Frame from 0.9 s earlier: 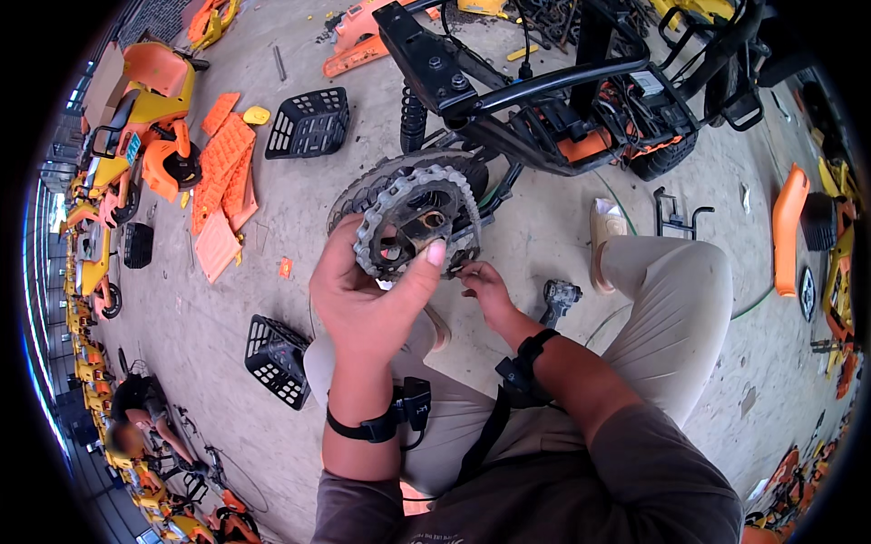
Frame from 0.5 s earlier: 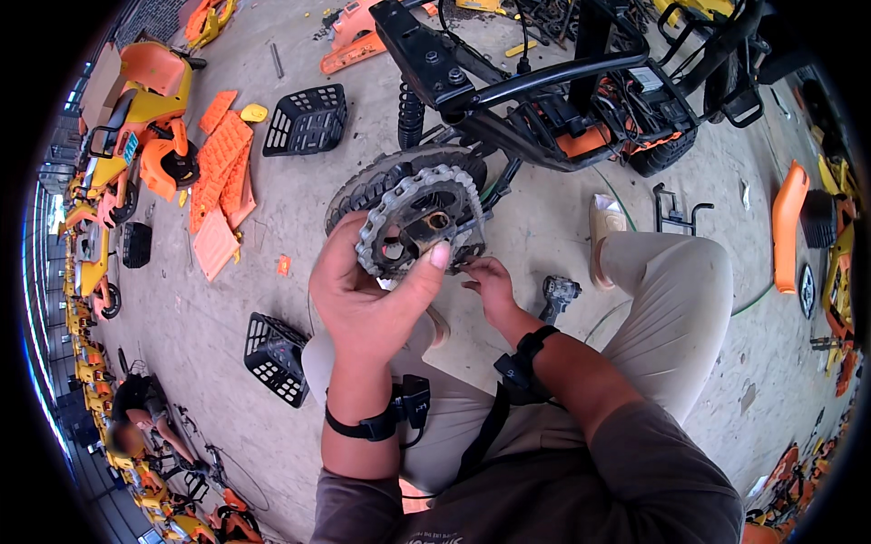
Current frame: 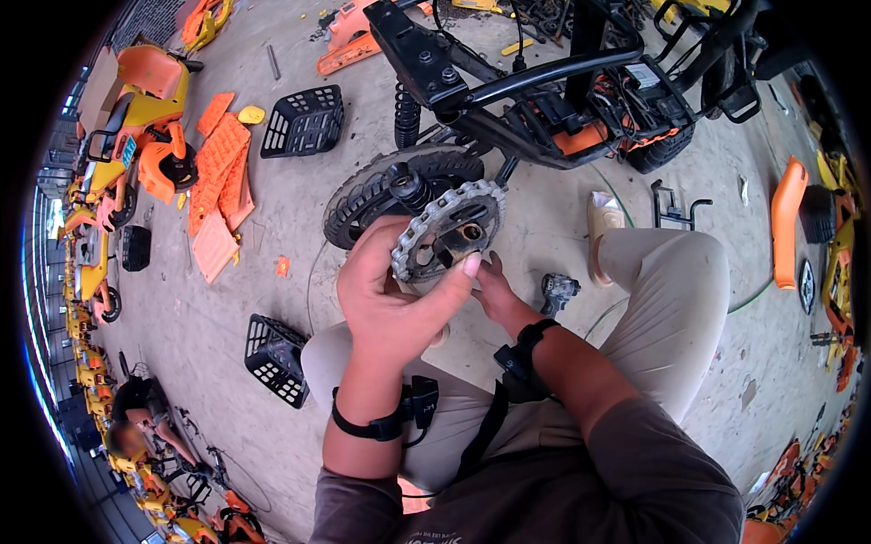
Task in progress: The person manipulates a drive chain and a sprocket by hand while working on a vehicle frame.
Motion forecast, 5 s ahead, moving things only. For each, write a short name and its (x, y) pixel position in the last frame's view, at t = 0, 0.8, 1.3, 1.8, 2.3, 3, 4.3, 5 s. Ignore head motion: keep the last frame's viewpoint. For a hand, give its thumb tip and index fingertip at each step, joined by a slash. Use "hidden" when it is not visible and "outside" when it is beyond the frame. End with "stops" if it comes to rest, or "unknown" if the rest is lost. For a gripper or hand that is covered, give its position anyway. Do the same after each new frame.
round metal sprocket: (450, 234) (420, 228) (433, 230) stops
grey metal drive chain: (441, 205) (412, 189) (420, 198) (422, 201) (432, 205) (429, 200) stops
left hand: (471, 261)/(431, 235) (439, 259)/(398, 231) (448, 261)/(410, 232) (453, 263)/(412, 237) stops
right hand: (468, 259)/(489, 254) (457, 257)/(477, 252) (462, 263)/(475, 256) (456, 266)/(465, 259) (460, 261)/(467, 260) (463, 254)/(463, 255) (442, 277)/(447, 281) (442, 277)/(443, 283)

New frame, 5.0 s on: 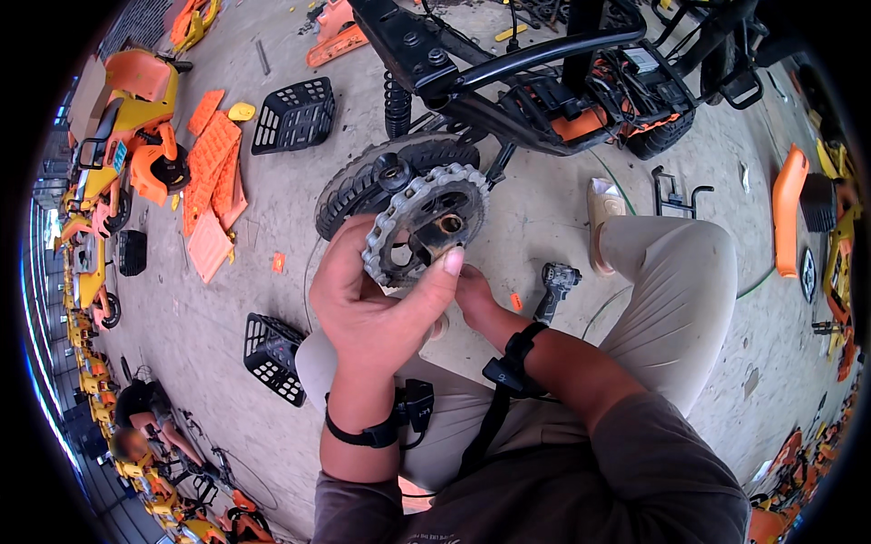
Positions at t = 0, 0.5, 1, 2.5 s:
round metal sprocket: (429, 226) (426, 225) (412, 215) (378, 204)
grey metal drive chain: (418, 186) (413, 185) (404, 167) (391, 149)
left hand: (452, 259)/(409, 232) (448, 254)/(404, 228) (436, 240)/(392, 212) (407, 223)/(361, 208)

